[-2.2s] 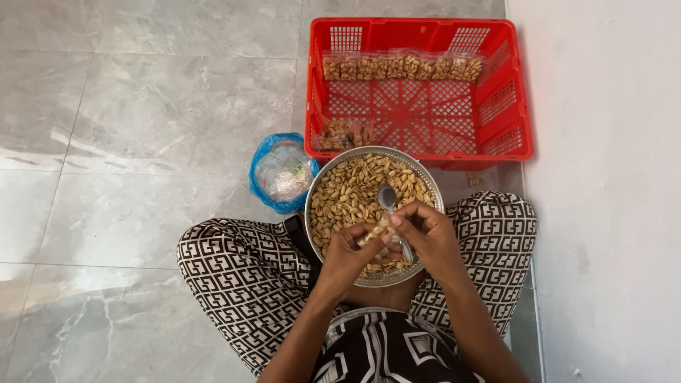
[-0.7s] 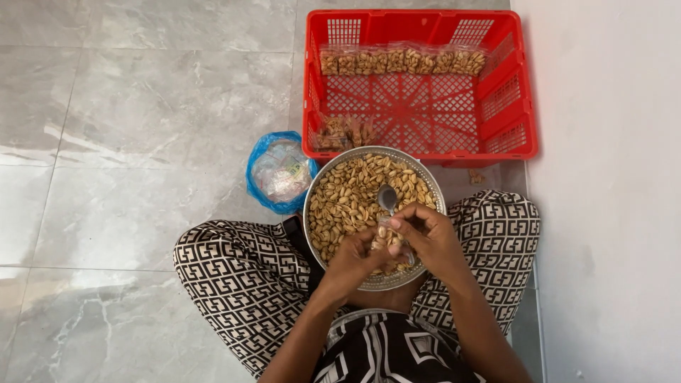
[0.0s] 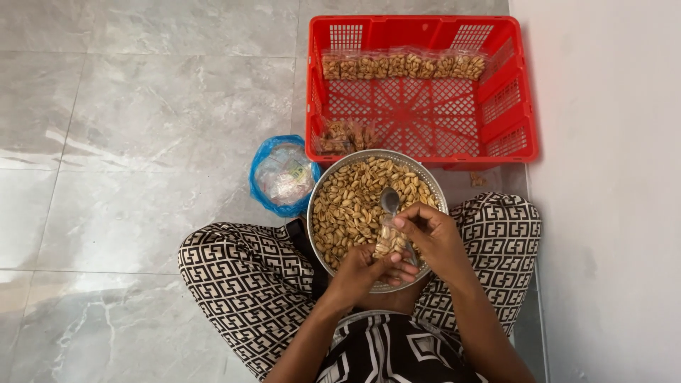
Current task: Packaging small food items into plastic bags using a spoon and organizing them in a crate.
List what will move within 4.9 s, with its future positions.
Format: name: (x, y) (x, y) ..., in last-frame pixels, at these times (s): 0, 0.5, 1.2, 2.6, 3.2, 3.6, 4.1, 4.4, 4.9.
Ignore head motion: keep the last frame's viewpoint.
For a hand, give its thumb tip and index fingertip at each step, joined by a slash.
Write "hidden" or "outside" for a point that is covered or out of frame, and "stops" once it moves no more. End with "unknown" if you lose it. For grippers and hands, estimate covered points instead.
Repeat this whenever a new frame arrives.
small clear bag of peanuts: (390, 239) (405, 250) (390, 248) (381, 239) (368, 229) (370, 222) (390, 114) (384, 86) (372, 72)
left hand: (400, 255)/(409, 257) (395, 258)/(402, 251) (405, 255)/(403, 250) (377, 241)/(377, 231) (374, 237)/(380, 235) (377, 240)/(381, 235) (228, 244)/(222, 230) (239, 258)/(215, 239) (241, 253)/(220, 237)
right hand: (396, 219)/(393, 225) (416, 230)/(404, 237) (391, 233)/(390, 244) (391, 224)/(389, 227) (377, 220)/(377, 227) (378, 208)/(379, 219) (404, 113)/(404, 116) (391, 76)/(391, 87) (377, 73)/(374, 78)

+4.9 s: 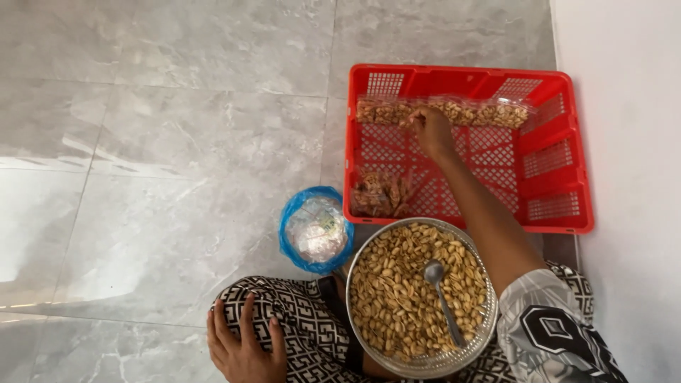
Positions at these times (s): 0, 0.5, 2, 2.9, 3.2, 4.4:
small clear plastic bag: hidden hidden hidden (310, 204) (310, 205) (384, 278)
left hand: (270, 316)/(250, 297) (271, 313)/(251, 295) (312, 216)/(302, 194) (308, 208)/(308, 207) (302, 211)/(304, 210) (379, 271)/(373, 245)
right hand: (413, 118)/(409, 122) (410, 111)/(405, 114) (518, 323)/(507, 317) (505, 322)/(497, 315) (505, 321)/(496, 315) (397, 270)/(393, 260)

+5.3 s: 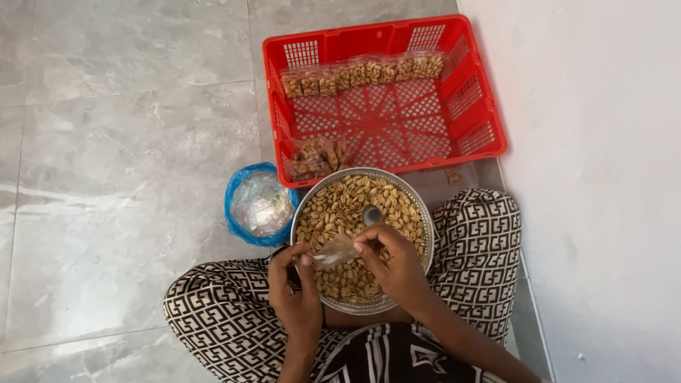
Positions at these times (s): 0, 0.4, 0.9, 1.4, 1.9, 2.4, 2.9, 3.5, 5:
small clear plastic bag: (334, 252) (348, 260) (350, 256) (358, 260) (348, 261) (346, 253) (354, 251) (334, 250) (329, 250)
metal spoon: (376, 221) (376, 221) (376, 221) (376, 221) (376, 221) (376, 221) (376, 221) (381, 235) (380, 263)
left hand: (303, 259)/(304, 247) (358, 261)/(342, 239) (365, 258)/(344, 238) (363, 265)/(358, 247) (326, 255)/(331, 258) (306, 252)/(303, 252) (363, 262)/(354, 237) (350, 259)/(327, 236) (347, 250)/(324, 236)
right hand: (357, 246)/(356, 244) (358, 257)/(358, 257) (370, 255)/(365, 246) (355, 268)/(344, 258) (361, 262)/(341, 258) (364, 257)/(355, 254) (354, 261)/(348, 257) (391, 264)/(396, 258) (405, 236)/(392, 235)

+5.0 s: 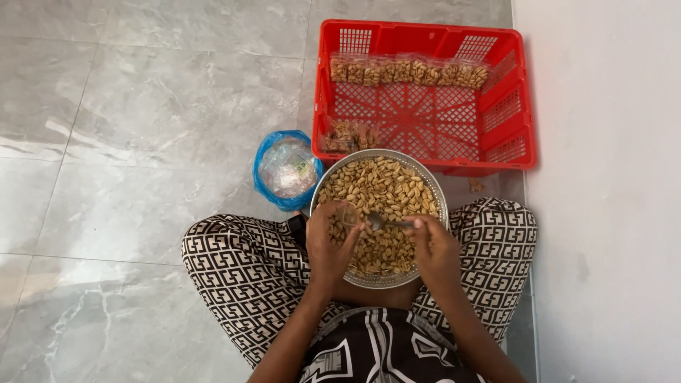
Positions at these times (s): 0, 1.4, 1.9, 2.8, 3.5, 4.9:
small clear plastic bag: (346, 218) (368, 220) (351, 215) (363, 208) (381, 206) (392, 212)
metal spoon: (398, 223) (425, 205) (408, 210) (406, 209) (427, 191) (440, 184)
left hand: (363, 223)/(344, 204) (391, 226)/(375, 200) (363, 223)/(353, 198) (352, 206)/(371, 196) (366, 195)/(390, 202) (381, 191)/(414, 200)
right hand: (420, 221)/(407, 220) (484, 229)/(457, 216) (425, 223)/(415, 214) (441, 212)/(418, 211) (490, 207)/(458, 204) (421, 192)/(417, 185)

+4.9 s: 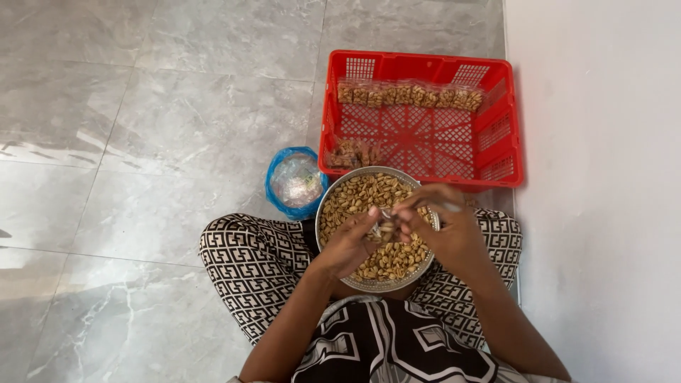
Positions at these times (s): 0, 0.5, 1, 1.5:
metal spoon: (424, 204) (419, 194) (491, 186) (410, 243)
left hand: (376, 209)/(405, 217) (376, 199)/(410, 197) (398, 242)/(409, 200) (383, 239)/(388, 193)
right hand: (407, 211)/(404, 205) (405, 197)/(400, 202) (486, 184)/(464, 191) (411, 251)/(417, 259)

